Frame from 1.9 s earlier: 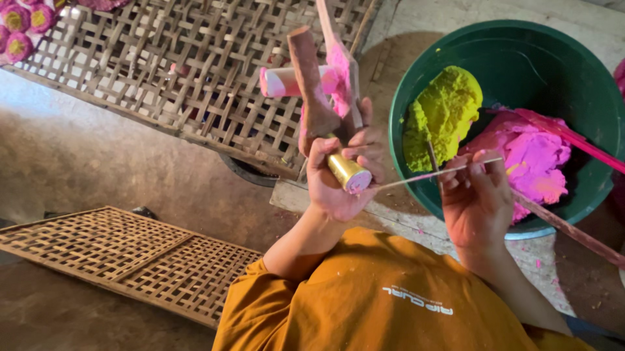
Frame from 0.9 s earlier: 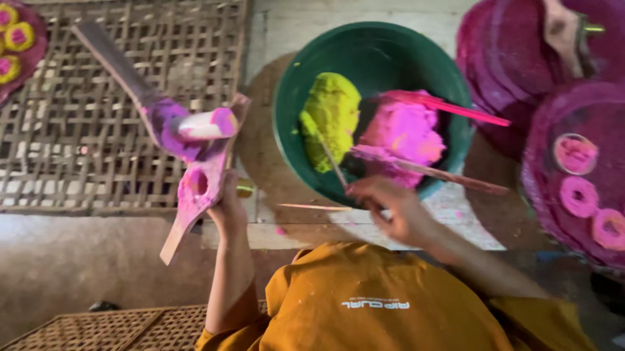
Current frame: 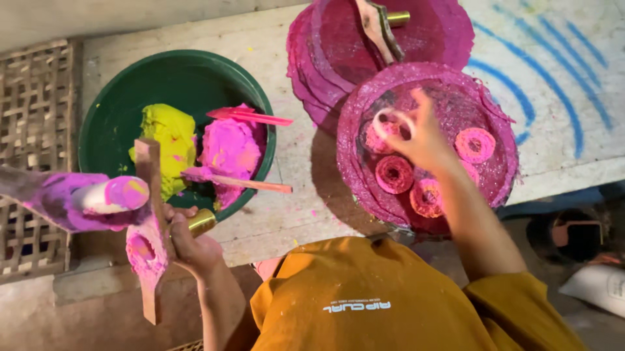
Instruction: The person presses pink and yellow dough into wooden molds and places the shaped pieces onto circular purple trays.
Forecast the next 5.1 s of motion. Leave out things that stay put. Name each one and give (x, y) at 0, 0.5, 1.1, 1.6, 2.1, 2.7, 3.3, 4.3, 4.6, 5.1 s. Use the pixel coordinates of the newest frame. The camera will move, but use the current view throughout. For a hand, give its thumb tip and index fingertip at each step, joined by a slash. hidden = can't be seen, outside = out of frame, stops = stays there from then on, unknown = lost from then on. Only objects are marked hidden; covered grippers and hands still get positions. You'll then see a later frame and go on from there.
wooden press mold with brass tube: (147, 246) (170, 245) (212, 199) (127, 230) (163, 186) (156, 187) (183, 206) (191, 201) (200, 192) (156, 167)
wooden plunger with white piston: (76, 201) (101, 195) (193, 147) (85, 182) (131, 132) (139, 129) (174, 158) (187, 150) (205, 140) (124, 101)
flat wooden dough spatula: (242, 182) (242, 182) (242, 182) (304, 171) (230, 196) (260, 162) (231, 190) (243, 184) (288, 173) (202, 166)
white shaping ring: (394, 127) (433, 120) stops
small clump of pink dough: (382, 136) (379, 132) (158, 240) (41, 286) hidden hidden hidden hidden hidden hidden
left hand: (179, 218)/(182, 214) (199, 214)/(189, 208) (229, 185)/(194, 165) (140, 204)/(88, 203) (176, 173)/(137, 160) (177, 180)/(136, 162) (206, 201)/(170, 177) (198, 194)/(188, 168) (215, 186)/(197, 157) (159, 160)/(108, 133)
right hand: (384, 139)/(417, 92) (374, 136)/(373, 121) (266, 189)/(231, 175) (319, 178)/(299, 167) (253, 205)/(241, 189) (275, 169)/(265, 154) (251, 201)/(236, 192) (238, 204)/(226, 192) (231, 202)/(225, 194) (219, 189)/(195, 165)

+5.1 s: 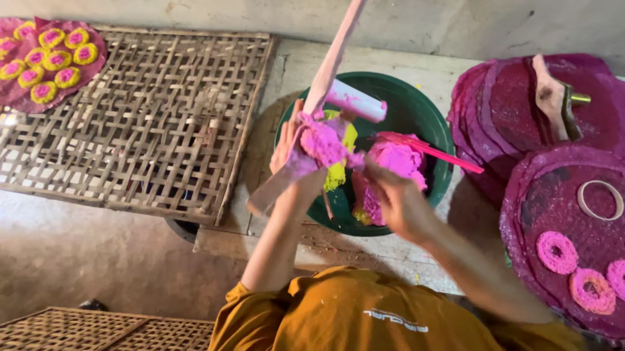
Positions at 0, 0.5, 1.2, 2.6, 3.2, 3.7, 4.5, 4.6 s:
wooden press mold with brass tube: (314, 148) (319, 141) (401, 221) outside (605, 233) (561, 199) (562, 190) (559, 191)
wooden plunger with white piston: (322, 88) (327, 84) (505, 206) outside outside (598, 192) (585, 183) (582, 185)
flat wooden dough spatula: (361, 162) (359, 176) hidden (442, 198) stops
white shaping ring: (601, 201) (601, 201) (601, 201) (544, 210) (570, 206) stops
left hand: (318, 143)/(298, 107) (329, 140)/(296, 97) (393, 254)/(411, 248) (527, 200)/(523, 192) (596, 152)/outside (526, 125)/(544, 125) (516, 115)/(534, 119) (513, 115)/(530, 122)
right hand: (371, 186)/(363, 159) (373, 196)/(367, 173) (461, 219)/(471, 190) outside outside/(597, 278) outside/(591, 228) (610, 207)/(593, 242) (607, 209)/(593, 248)

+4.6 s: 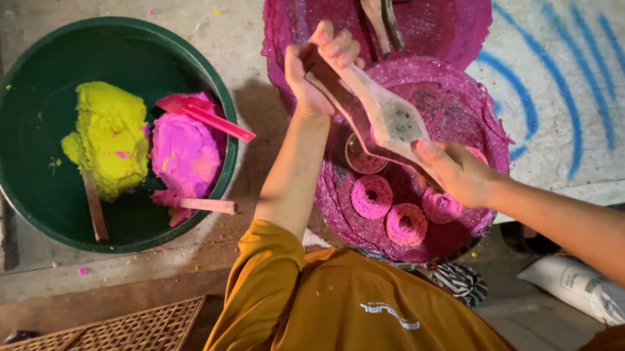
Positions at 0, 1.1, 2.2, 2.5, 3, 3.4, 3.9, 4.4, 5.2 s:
wooden press mold with brass tube: (373, 135) (433, 120) (397, 341) outside (185, 247) (310, 236) (298, 233) (290, 234) (140, 256)
wooden plunger with white piston: (395, 121) (456, 102) outside outside (420, 283) (372, 202) (374, 204) (358, 201) (128, 160)
left hand: (292, 45)/(320, 46) outside/(392, 19) (429, 335)/(447, 305) outside/(392, 348) (225, 284)/(247, 257) (314, 280)/(330, 250) (305, 279)/(323, 241) (300, 277)/(318, 247) (184, 250)/(170, 222)
right hand: (424, 143)/(426, 183) (488, 119)/(466, 160) outside/(524, 333) outside (467, 265)/(477, 245) (419, 243)/(431, 224) (377, 297)/(395, 337) (432, 318)/(430, 306) (334, 192)/(286, 170)

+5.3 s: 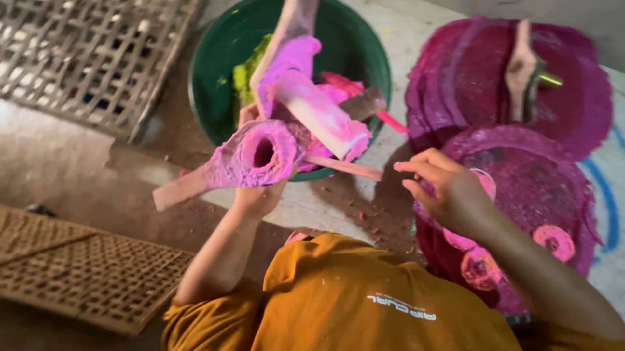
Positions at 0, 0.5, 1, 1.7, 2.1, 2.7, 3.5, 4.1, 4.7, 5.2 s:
wooden press mold with brass tube: (262, 153) (210, 185) (168, 178) (260, 221) (251, 220) (262, 209) (276, 211) (273, 207) stops
wooden plunger with white piston: (283, 76) (203, 111) (145, 101) (292, 164) (278, 163) (286, 154) (300, 159) (296, 155) stops
thin bamboo skewer: hidden hidden hidden (211, 159) (253, 178) (369, 231) (302, 246) (303, 241) (307, 238) (304, 236)
left hand: (299, 148)/(286, 123) (231, 161)/(214, 147) (190, 163)/(177, 152) (271, 187)/(256, 155) (263, 190)/(247, 155) (275, 180)/(254, 149) (283, 184)/(275, 168) (284, 180)/(271, 157) (282, 180)/(267, 153) (282, 179)/(269, 160)
right hand: (411, 181)/(401, 159) (400, 187)/(397, 175) (383, 150)/(373, 151) (256, 186)/(248, 178) (319, 207)/(312, 206) (415, 232)/(401, 232) (310, 246)/(289, 221) (304, 236)/(286, 217) (295, 225)/(279, 212) (294, 223)/(280, 211)

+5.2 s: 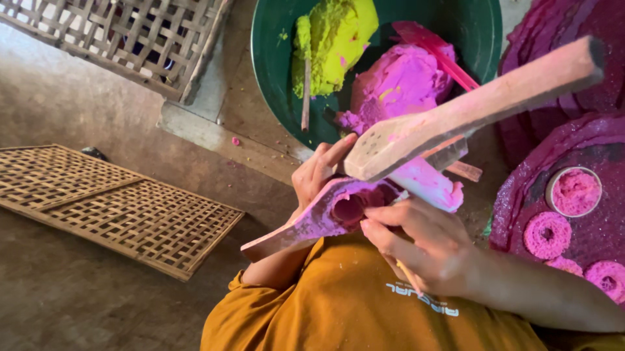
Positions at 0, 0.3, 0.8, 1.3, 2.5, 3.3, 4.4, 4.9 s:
wooden press mold with brass tube: (348, 209) (348, 207) (349, 202) (348, 200) (351, 195) (321, 169) (343, 165) (375, 210)
wooden plunger with white piston: (381, 150) (380, 148) (381, 143) (380, 140) (382, 136) (371, 101) (397, 94) (425, 157)
thin bamboo skewer: (398, 261) (399, 258) (402, 250) (386, 249) (399, 243) (511, 166) (557, 174) (491, 107)
left hand: (362, 174)/(350, 153) (360, 171)/(347, 136) (363, 172)/(354, 151) (355, 162)/(346, 129) (359, 163)/(353, 144) (362, 191)/(365, 169) (381, 193)/(386, 166) (388, 177)/(382, 138)
right hand: (379, 234)/(369, 225) (376, 235)/(365, 226) (377, 229)/(370, 224) (374, 233)/(365, 222) (384, 250)/(372, 233) (500, 169)/(501, 167) (495, 170)/(505, 172) (511, 126)/(500, 124)

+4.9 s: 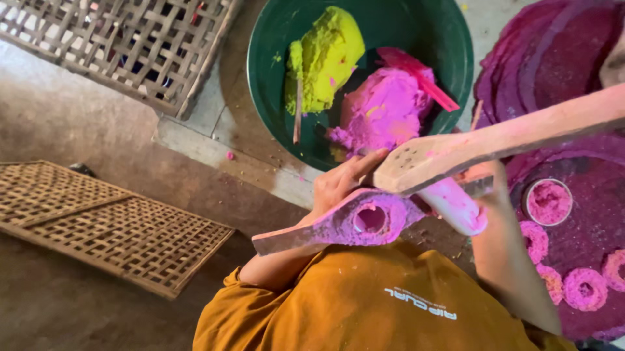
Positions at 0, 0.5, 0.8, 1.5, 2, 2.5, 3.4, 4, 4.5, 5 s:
wooden press mold with brass tube: (369, 218) (354, 213) (360, 221) (363, 222) (366, 220) (365, 215) (327, 172) (326, 168) (339, 185) (297, 177)
wooden plunger with white piston: (415, 168) (391, 164) (398, 171) (399, 172) (404, 171) (398, 165) (370, 116) (366, 107) (371, 120) (296, 111)
thin bamboo skewer: (475, 125) (519, 269) (455, 265) (402, 271) (400, 275) (403, 271) (515, 196) (502, 213) (440, 47) (379, 39)
left hand: (381, 187)/(375, 151) (365, 184)/(357, 149) (373, 195)/(365, 161) (373, 193)/(366, 157) (376, 194)/(371, 162) (371, 184)/(367, 152) (363, 197)/(371, 179) (368, 187)/(373, 173) (372, 185)/(363, 159) (321, 162)/(300, 140)
right hand: (493, 142)/(484, 140) (527, 198)/(518, 185) (457, 294)/(441, 264) (395, 262)/(387, 246) (394, 268)/(385, 250) (398, 268)/(392, 254) (524, 197)/(514, 204) (527, 197)/(542, 167) (442, 236)/(436, 223) (406, 53)/(403, 44)

